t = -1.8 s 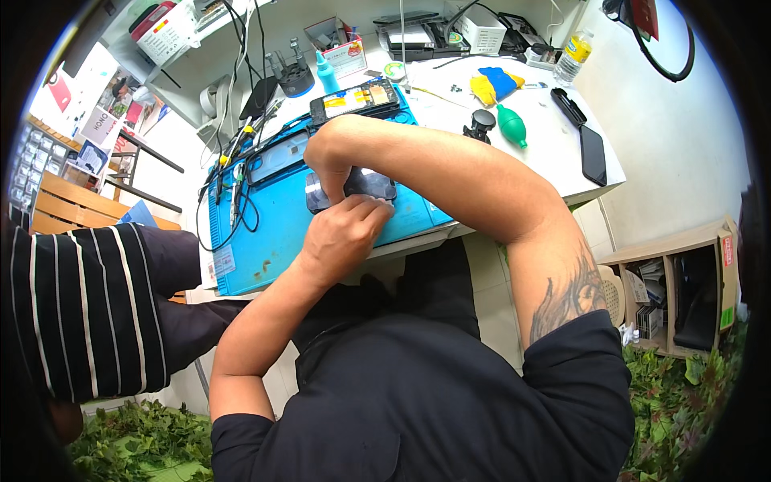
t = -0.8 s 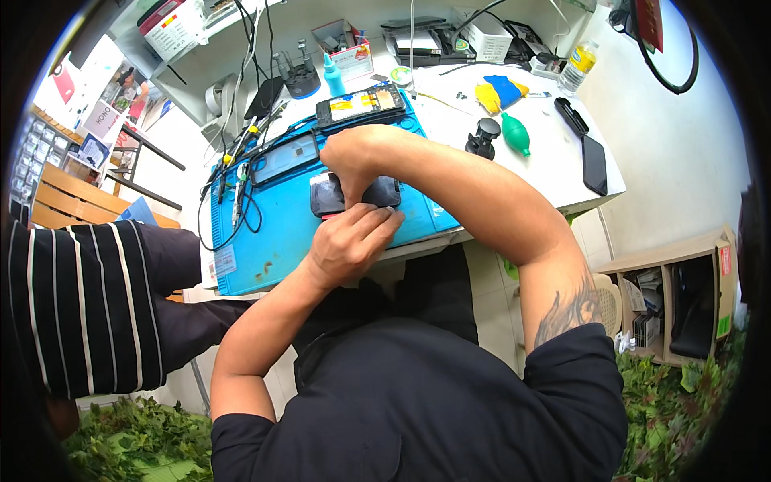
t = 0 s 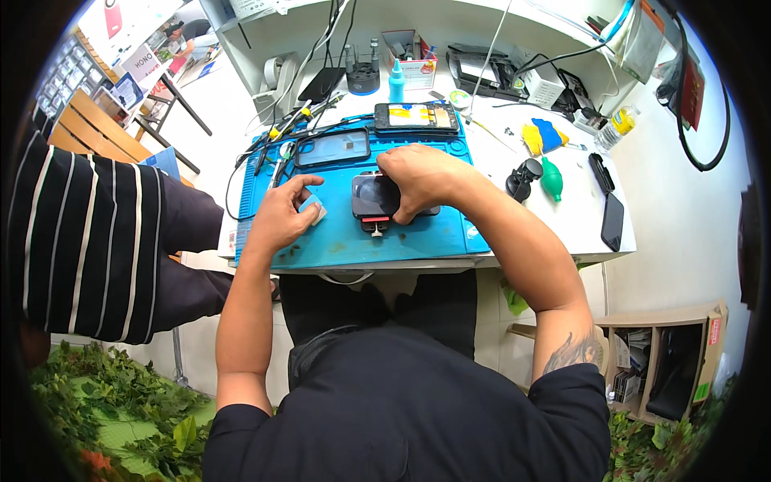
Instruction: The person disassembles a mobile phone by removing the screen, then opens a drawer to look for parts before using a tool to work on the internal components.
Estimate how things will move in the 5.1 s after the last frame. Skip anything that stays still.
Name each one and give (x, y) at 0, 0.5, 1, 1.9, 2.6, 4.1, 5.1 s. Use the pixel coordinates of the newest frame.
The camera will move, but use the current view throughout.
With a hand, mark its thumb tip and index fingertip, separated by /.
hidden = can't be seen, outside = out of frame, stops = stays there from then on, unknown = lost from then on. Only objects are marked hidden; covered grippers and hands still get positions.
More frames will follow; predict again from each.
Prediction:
black phone clamp with red jaws: (376, 222) (382, 227) (385, 227) (391, 237) (398, 227) stops
small blue and white pry card: (312, 208) hidden hidden (304, 202) (306, 198) (335, 196) hidden
left hand: (315, 207)/(319, 188) (344, 193)/(349, 181) (362, 170)/(367, 178) (365, 246)/(368, 233) (305, 204)/(301, 193) (339, 180)/(325, 189) (342, 193)/(326, 199)
right hand: (404, 217)/(396, 179) (403, 215)/(376, 183) (387, 251)/(418, 213) (409, 242)/(387, 182) (426, 223)/(426, 189) stops

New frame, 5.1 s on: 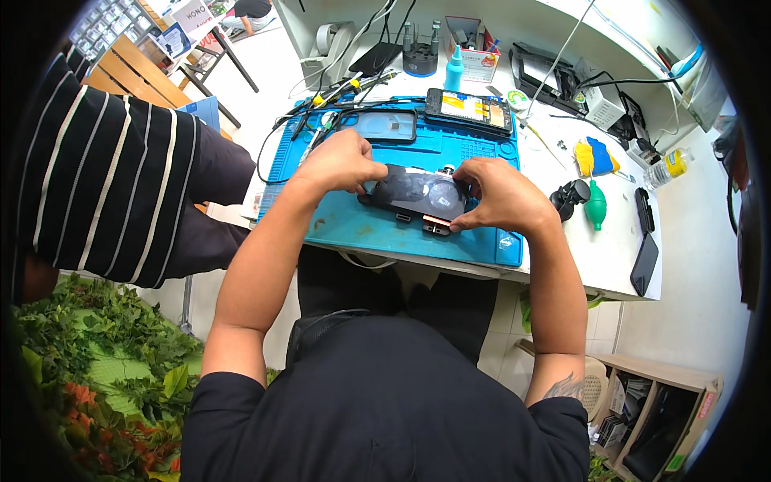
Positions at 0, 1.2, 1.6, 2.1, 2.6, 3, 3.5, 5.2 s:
left hand: (379, 174)/(362, 176) (368, 189)/(374, 143) (377, 203)/(408, 163) (377, 201)/(405, 163) (376, 203)/(403, 163) (379, 210)/(407, 165) (382, 213)/(406, 167) (364, 178)/(405, 146)
right hand: (457, 226)/(463, 187) (458, 226)/(461, 183) (458, 225)/(462, 184) (459, 226)/(461, 184) (461, 224)/(461, 181) (461, 226)/(461, 181) (435, 162)/(464, 172) (428, 253)/(456, 165)

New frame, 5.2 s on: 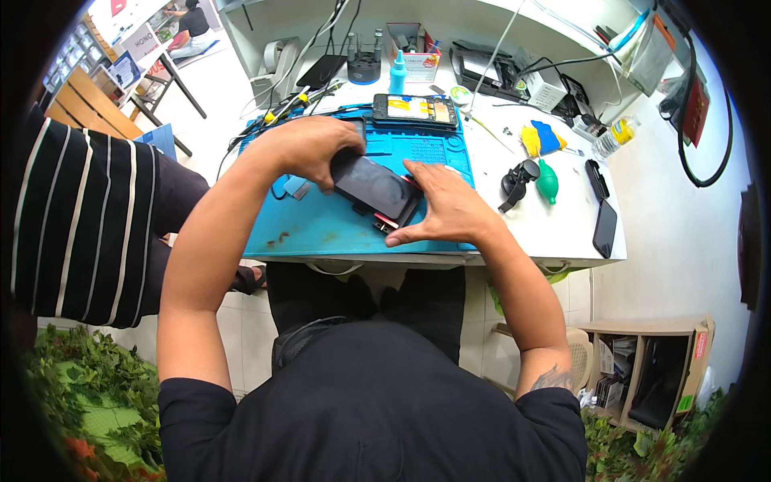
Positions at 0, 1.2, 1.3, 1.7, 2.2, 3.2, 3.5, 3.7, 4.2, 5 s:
black smartphone under repair: (371, 184) (359, 202) (365, 206) (373, 209) (386, 200) (363, 199) stops
black phone clamp with red jaws: (389, 219) (577, 193) (571, 193) (573, 202) stops
left hand: (321, 188)/(356, 152) (319, 191)/(359, 171) (335, 178)/(373, 175) (354, 184)/(395, 165) (393, 229)/(365, 164) (319, 217)/(339, 178) (320, 217)/(339, 178) (319, 217)/(341, 175) (320, 216)/(346, 170) (321, 216)/(348, 170)
right hand: (392, 250)/(407, 163) (564, 204)/(589, 208) (558, 204)/(585, 209) (569, 214)/(592, 204) (433, 234)/(442, 209) (399, 220)/(402, 187) (399, 221)/(402, 183) (391, 222)/(398, 182) (390, 220)/(390, 181) (389, 214)/(391, 180)

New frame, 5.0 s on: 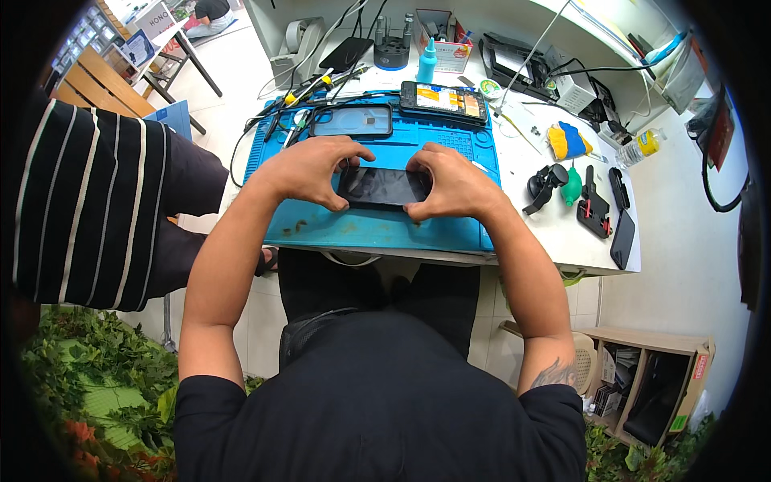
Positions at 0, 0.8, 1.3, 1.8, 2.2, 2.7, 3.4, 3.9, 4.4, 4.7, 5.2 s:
black smartphone under repair: (384, 187) (383, 187) (385, 189) (384, 188) (383, 189) (382, 188) (400, 190) (390, 191) (384, 192) (382, 197) (379, 197)
left hand: (340, 205)/(370, 158) (336, 174)/(349, 154) (338, 195)/(339, 164) (392, 246)/(387, 200) (376, 242)/(362, 206) (366, 238)/(355, 219) (480, 288)/(477, 269) (278, 152)/(275, 141) (285, 161)/(281, 145) (283, 113)/(276, 107) (388, 49)/(389, 31)
right hand: (412, 208)/(414, 172) (426, 173)/(424, 161) (428, 178)/(429, 170) (430, 180)/(428, 168) (427, 180)/(425, 168) (428, 180)/(424, 169) (440, 180)/(441, 172) (432, 182)/(433, 170) (431, 187)/(434, 178) (428, 189)/(430, 179) (423, 191)/(422, 178)

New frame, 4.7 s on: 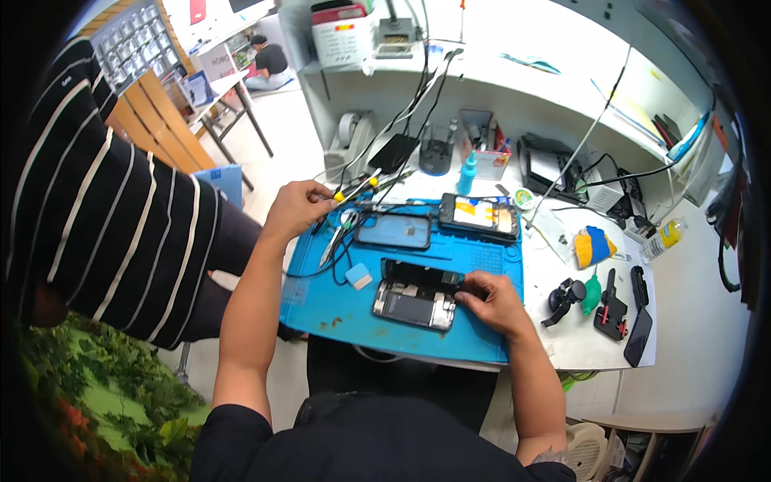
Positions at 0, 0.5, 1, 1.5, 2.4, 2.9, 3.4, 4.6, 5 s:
left hand: (332, 207)/(326, 198) (434, 157)/(435, 136) (425, 145)/(417, 115) (424, 143)/(425, 118) (334, 216)/(329, 213) (340, 245)/(336, 237) (337, 265)/(333, 249) (402, 175)/(404, 168) (403, 176)/(408, 163)

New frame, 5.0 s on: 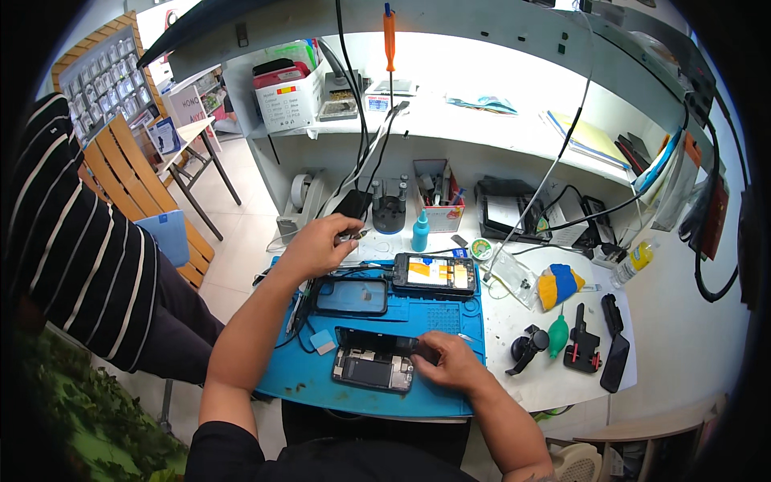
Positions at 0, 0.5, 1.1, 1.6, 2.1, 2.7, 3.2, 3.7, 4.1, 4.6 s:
black smartphone under repair: (373, 364) (375, 365) (373, 365) (368, 364) (365, 361) (364, 343) (363, 327) (362, 360) stops
red and white box of tools: (438, 196) (438, 196) (438, 196) (444, 204) (479, 215) (586, 421) (583, 373) stops
left hand: (353, 242)/(359, 227) (312, 256)/(311, 245) (414, 210)/(416, 200) (437, 199)/(444, 191) (454, 210)/(471, 186) (546, 427)/(576, 408) (564, 376)/(585, 368) (546, 354)/(563, 357) (551, 351)/(552, 357) (538, 357)/(543, 355)
right hand: (415, 359)/(415, 346) (418, 360)/(422, 350) (411, 360)/(412, 347) (402, 360)/(402, 346) (399, 355)/(399, 341) (398, 351)/(399, 338) (388, 346)/(390, 330) (388, 353)/(386, 341) stops

